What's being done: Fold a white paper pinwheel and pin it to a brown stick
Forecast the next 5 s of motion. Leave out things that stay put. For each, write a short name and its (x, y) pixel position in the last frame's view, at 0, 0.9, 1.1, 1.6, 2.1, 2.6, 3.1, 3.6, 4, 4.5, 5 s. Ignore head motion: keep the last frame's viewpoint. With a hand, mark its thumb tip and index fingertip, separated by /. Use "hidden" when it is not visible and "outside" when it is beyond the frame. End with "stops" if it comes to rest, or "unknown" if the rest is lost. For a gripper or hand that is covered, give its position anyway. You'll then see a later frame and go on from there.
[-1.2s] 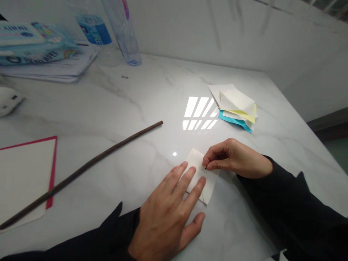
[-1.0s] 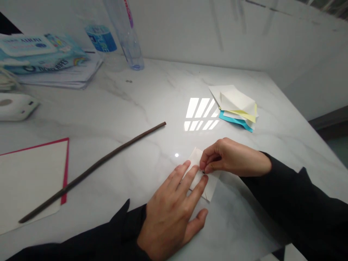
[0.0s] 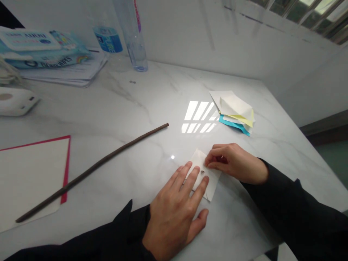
left hand: (207, 208)/(208, 180) (207, 205)/(210, 178) (208, 205)/(210, 178) (208, 206)/(209, 180) (208, 206)/(209, 179) (207, 207)/(209, 180) (207, 207)/(210, 179) (208, 207)/(209, 180) (208, 207)/(209, 180) (208, 208)/(210, 179) (202, 199)/(210, 178)
right hand: (208, 166)/(207, 169) (204, 173)/(204, 177) (205, 171)/(205, 175) (205, 170)/(205, 174) (205, 171)/(205, 175) (205, 170)/(205, 174) (206, 168)/(204, 174) (207, 169)/(204, 174) (208, 167)/(205, 172) (206, 168)/(207, 174) (207, 167)/(205, 172)

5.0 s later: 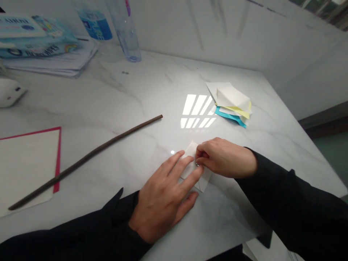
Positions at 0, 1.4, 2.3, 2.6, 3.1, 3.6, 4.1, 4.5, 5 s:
folded white paper pinwheel: (196, 167) (196, 167) (203, 199) (210, 232) (210, 238) (199, 215) (174, 169) (183, 178) (175, 177)
small metal thumbtack: (197, 165) (197, 161) hidden hidden (225, 214) (210, 162) (199, 155) (193, 166) (189, 140)
left hand: (194, 188)/(202, 168) (190, 180)/(198, 170) (199, 246)/(206, 217) unknown
right hand: (200, 159)/(198, 163) (206, 166)/(198, 164) (209, 193)/(209, 198) (219, 229)/(219, 237) (230, 218)/(233, 225) (210, 167)/(217, 166) (201, 161)/(206, 155) (195, 171)/(197, 167) (199, 147)/(193, 147)

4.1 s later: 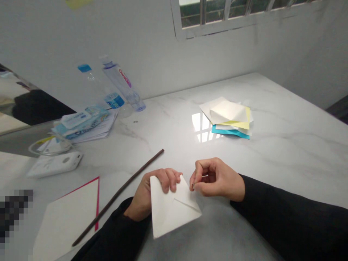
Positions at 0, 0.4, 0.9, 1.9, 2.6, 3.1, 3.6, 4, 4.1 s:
folded white paper pinwheel: (173, 204) (179, 213) (174, 212) (174, 216) (181, 195) (180, 194) (179, 192) (177, 193) (177, 194)
small metal thumbtack: (193, 187) (189, 199) (189, 169) (191, 172) (187, 185) (182, 185) (183, 185) (184, 190) (184, 192)
left hand: (174, 188)/(162, 196) (181, 201)/(169, 205) (175, 200)/(163, 208) (171, 208)/(162, 214) (177, 195)/(176, 202) (172, 186)/(176, 164) (181, 189)/(179, 164) (181, 191)/(182, 172) (182, 192)/(183, 173)
right hand: (195, 193)/(199, 187) (190, 204)/(193, 199) (199, 174)/(193, 175) (191, 174)/(195, 172) (186, 193)/(185, 184) (181, 187)/(183, 185) (184, 186)/(184, 185) (186, 189)/(183, 190) (187, 191)/(184, 194)

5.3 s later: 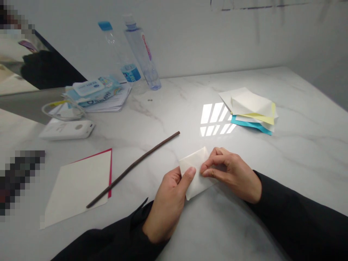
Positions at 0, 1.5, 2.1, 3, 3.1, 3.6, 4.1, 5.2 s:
small metal thumbtack: (201, 174) (201, 172) (201, 172) (202, 169) (201, 169) (201, 167) (202, 167) (201, 170)
right hand: (201, 172)/(200, 174) (203, 169)/(204, 173) (203, 170)/(203, 173) (204, 167)/(203, 170) (204, 167)/(203, 170) (203, 166)/(204, 169) (205, 164)/(211, 163) (202, 171)/(202, 145)

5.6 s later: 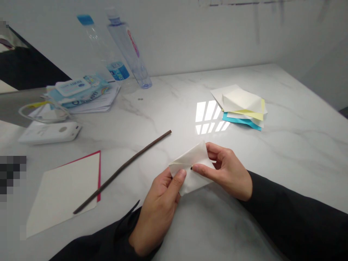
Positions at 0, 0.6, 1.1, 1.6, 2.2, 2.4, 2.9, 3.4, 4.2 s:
folded white paper pinwheel: (192, 168) (193, 169) (192, 168) (191, 167) (191, 169) (192, 169) (191, 168) (187, 166) (185, 165)
small metal thumbtack: (192, 168) (193, 168) (192, 169) (191, 171) (192, 175) (192, 176) (192, 173) (189, 171) (191, 169)
left hand: (189, 169)/(195, 164) (188, 170)/(194, 166) (189, 169)/(195, 161) (192, 171)/(191, 168) (193, 178)/(193, 169) (191, 176)/(192, 169) (192, 174)/(190, 169) (189, 168)/(188, 170) (180, 164)/(185, 161)
right hand: (192, 168)/(191, 157) (192, 169)/(191, 157) (193, 169)/(191, 157) (192, 172)/(191, 162) (194, 178)/(198, 172) (193, 179)/(197, 171) (192, 177)/(196, 159) (195, 168)/(193, 170) (193, 168)/(193, 169)

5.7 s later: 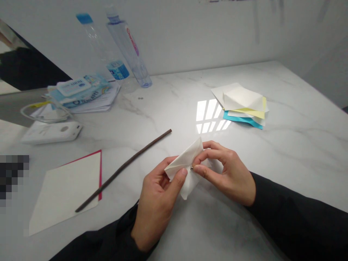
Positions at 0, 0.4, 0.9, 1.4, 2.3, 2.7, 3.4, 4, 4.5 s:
left hand: (191, 168)/(190, 162) (194, 171)/(189, 163) (194, 169)/(189, 164) (194, 171)/(189, 166) (192, 169)/(188, 168) (192, 169)/(187, 168) (191, 167)/(188, 165) (193, 168)/(192, 164) (194, 171)/(191, 165)
right hand: (194, 168)/(195, 169) (193, 169)/(195, 170) (193, 169)/(194, 171) (194, 168)/(194, 171) (192, 172)/(192, 158) (195, 170)/(201, 152) (196, 166)/(194, 166) (195, 168)/(193, 169) (194, 169)/(194, 170)

